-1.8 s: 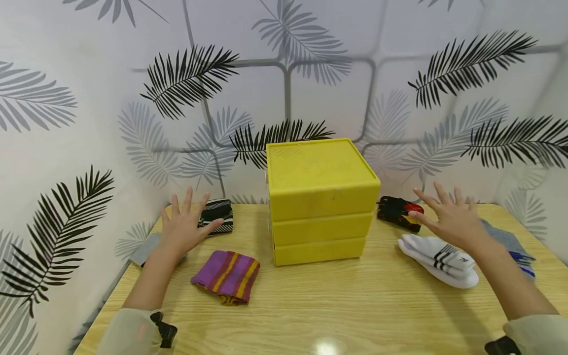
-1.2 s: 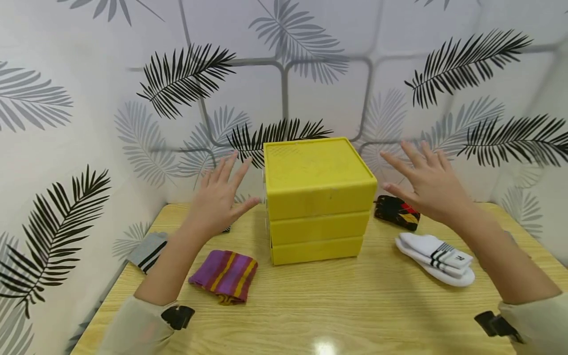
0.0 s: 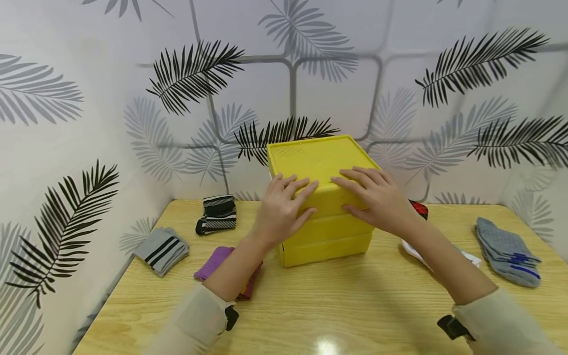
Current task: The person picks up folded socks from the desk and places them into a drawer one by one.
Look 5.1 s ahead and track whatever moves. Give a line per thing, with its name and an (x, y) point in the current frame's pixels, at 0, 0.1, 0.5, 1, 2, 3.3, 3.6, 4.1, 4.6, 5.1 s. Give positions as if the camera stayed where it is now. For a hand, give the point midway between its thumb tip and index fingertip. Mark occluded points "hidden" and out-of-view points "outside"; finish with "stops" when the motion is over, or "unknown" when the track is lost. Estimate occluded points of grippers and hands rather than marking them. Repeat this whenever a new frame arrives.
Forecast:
yellow drawer with white handle: hidden hidden (281, 194) (280, 198) (297, 207) (323, 215) (328, 209) (328, 201) stops
left hand: (317, 195) (320, 195) (336, 197) (318, 185) (301, 173) (311, 189) (315, 187) unknown
right hand: (335, 193) (337, 193) (351, 191) (348, 191) (321, 206) (345, 199) (345, 192) (344, 185) stops

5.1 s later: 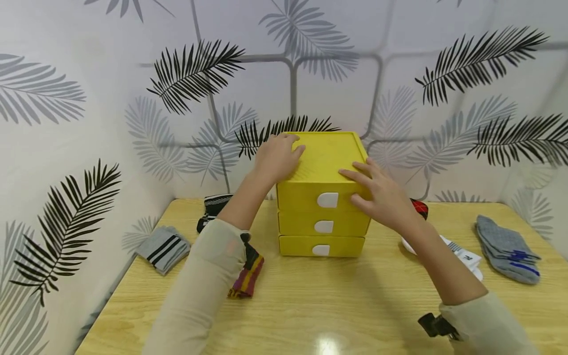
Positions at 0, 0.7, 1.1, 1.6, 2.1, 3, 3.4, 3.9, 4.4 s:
yellow drawer with white handle: (328, 198) (328, 198) (328, 198) (328, 199) (329, 204) (333, 218) (335, 224) (336, 230) (334, 233)
right hand: (342, 183) (336, 197) (322, 201) (322, 195) (323, 201) (329, 226) (332, 240) (332, 253) (330, 260)

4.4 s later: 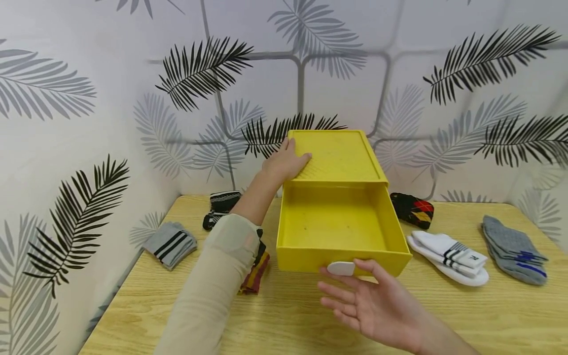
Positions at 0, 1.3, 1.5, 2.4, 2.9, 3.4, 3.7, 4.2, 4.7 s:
white socks with black stripes: (448, 257) (448, 257) (448, 257) (449, 258) (447, 262) (445, 262) (445, 261) (445, 246) (444, 235)
right hand: (337, 257) (412, 235) (432, 229) (438, 248) (434, 250) (436, 247) (437, 246) (442, 235) (444, 224)

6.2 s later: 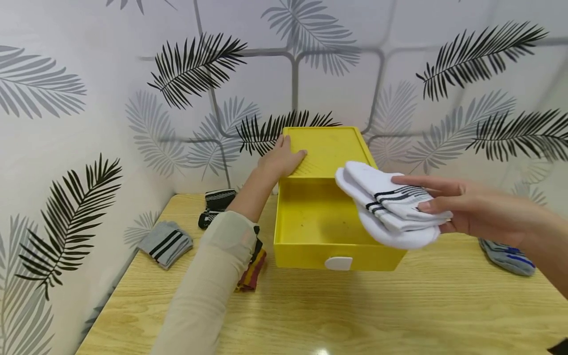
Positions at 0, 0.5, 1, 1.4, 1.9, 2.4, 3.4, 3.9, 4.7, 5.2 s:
white socks with black stripes: (393, 206) (347, 214) (326, 213) (313, 212) stops
right hand: (402, 192) (354, 198) (334, 200) (321, 201) (321, 213) (349, 205) (401, 186) (398, 201) (394, 203) (393, 207)

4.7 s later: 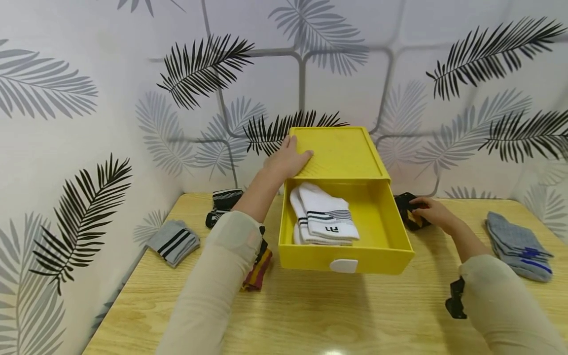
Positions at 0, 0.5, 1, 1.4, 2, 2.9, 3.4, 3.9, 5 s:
black, red and yellow argyle socks: (413, 211) (414, 214) (414, 218) (415, 219) (428, 213) (437, 199) (437, 194) (427, 192) (371, 218)
right hand: (402, 205) (402, 208) (403, 210) (407, 211) (421, 205) (431, 190) (432, 184) (425, 182) (363, 211)

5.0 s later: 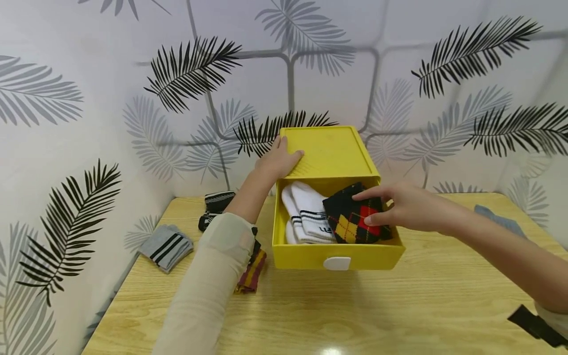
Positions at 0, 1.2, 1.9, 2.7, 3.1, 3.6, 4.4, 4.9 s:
yellow drawer with white handle: (336, 225) (336, 225) (335, 225) (337, 222) (335, 215) (333, 209) stops
right hand: (353, 209) (351, 246) (328, 265) (328, 248) (326, 236) (324, 225) (324, 228) (332, 202)

